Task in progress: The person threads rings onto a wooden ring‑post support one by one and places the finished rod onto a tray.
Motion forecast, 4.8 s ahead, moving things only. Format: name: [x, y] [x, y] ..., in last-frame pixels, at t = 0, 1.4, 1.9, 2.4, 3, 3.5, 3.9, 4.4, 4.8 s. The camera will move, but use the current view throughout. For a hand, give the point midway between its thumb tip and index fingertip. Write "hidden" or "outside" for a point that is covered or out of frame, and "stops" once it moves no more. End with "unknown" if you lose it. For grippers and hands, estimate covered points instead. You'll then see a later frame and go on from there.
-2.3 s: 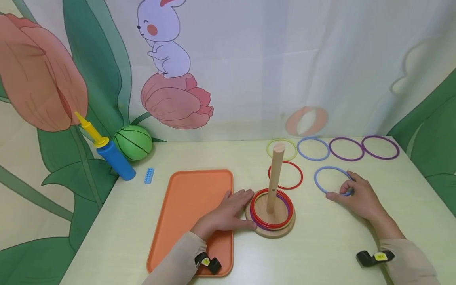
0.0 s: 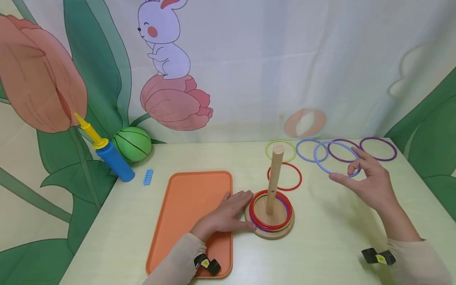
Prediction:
light blue plastic ring: [337, 159] [335, 146] [329, 144] [321, 141] [300, 145] [291, 155] [286, 162] [284, 169] [284, 176]
right hand: [333, 172] [336, 164] [333, 163] [328, 162] [309, 165] [298, 175] [294, 182] [289, 190] [284, 194]

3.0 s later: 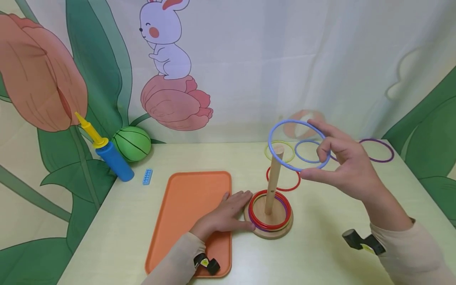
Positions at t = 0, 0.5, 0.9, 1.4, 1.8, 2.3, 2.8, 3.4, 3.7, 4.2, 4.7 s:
light blue plastic ring: [299, 146] [290, 155] [285, 162] [284, 169] [283, 176] [279, 187] [276, 196] [275, 201] [274, 203] [274, 205] [271, 208]
right hand: [308, 165] [298, 175] [293, 182] [288, 190] [284, 193] [279, 200] [276, 206] [275, 210] [275, 211] [274, 212] [271, 214]

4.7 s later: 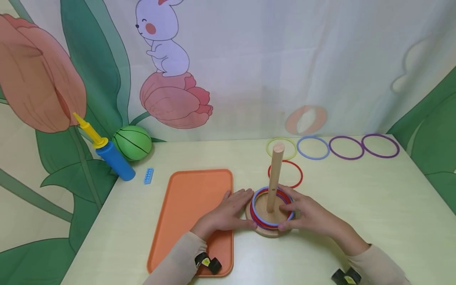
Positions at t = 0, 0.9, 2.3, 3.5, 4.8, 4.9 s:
red plastic ring: [285, 174] [285, 174] [289, 176] [301, 181] [311, 167] [310, 166]
right hand: [273, 212] [273, 214] [292, 188] [299, 189] [313, 174] [312, 174]

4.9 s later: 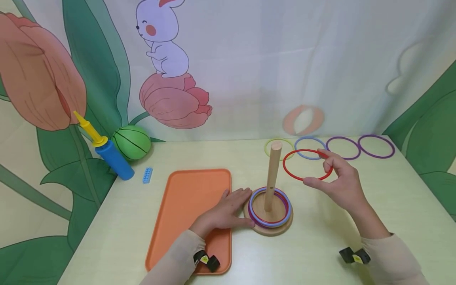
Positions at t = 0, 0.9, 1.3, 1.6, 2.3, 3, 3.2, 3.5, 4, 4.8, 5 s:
red plastic ring: [308, 165] [314, 146] [314, 134] [308, 132] [285, 143] [280, 159] [280, 164] [278, 168] [274, 176] [273, 184] [271, 189]
right hand: [309, 173] [316, 158] [317, 149] [311, 146] [293, 161] [291, 175] [289, 180] [284, 182] [277, 191] [272, 197] [271, 201]

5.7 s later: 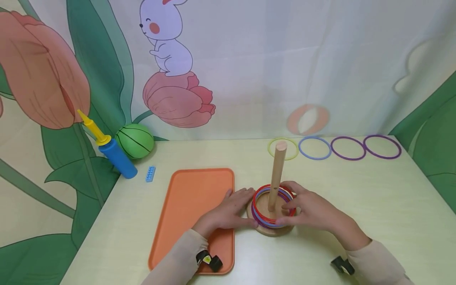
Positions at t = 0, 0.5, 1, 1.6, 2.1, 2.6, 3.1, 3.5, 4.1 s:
yellow plastic ring: [283, 149] [283, 149] [283, 149] [283, 153] [299, 181] [303, 180] [306, 176] [309, 168] [308, 159]
right hand: [275, 213] [274, 210] [290, 174] [281, 163] [297, 192] [299, 187] [301, 181] [307, 173] [308, 166]

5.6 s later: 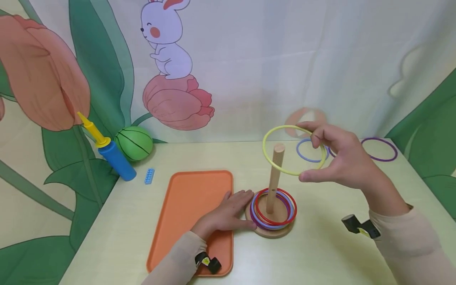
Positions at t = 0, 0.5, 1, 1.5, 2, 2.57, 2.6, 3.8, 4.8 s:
yellow plastic ring: [294, 150] [285, 174] [276, 198] [276, 205] stops
light blue plastic ring: [313, 150] [313, 150] [313, 150] [313, 150] [313, 150] [313, 150] [313, 150] [310, 173] [311, 184]
right hand: [303, 162] [289, 190] [277, 207] [276, 211] [273, 211] [276, 206] [276, 204] [304, 184] [310, 191]

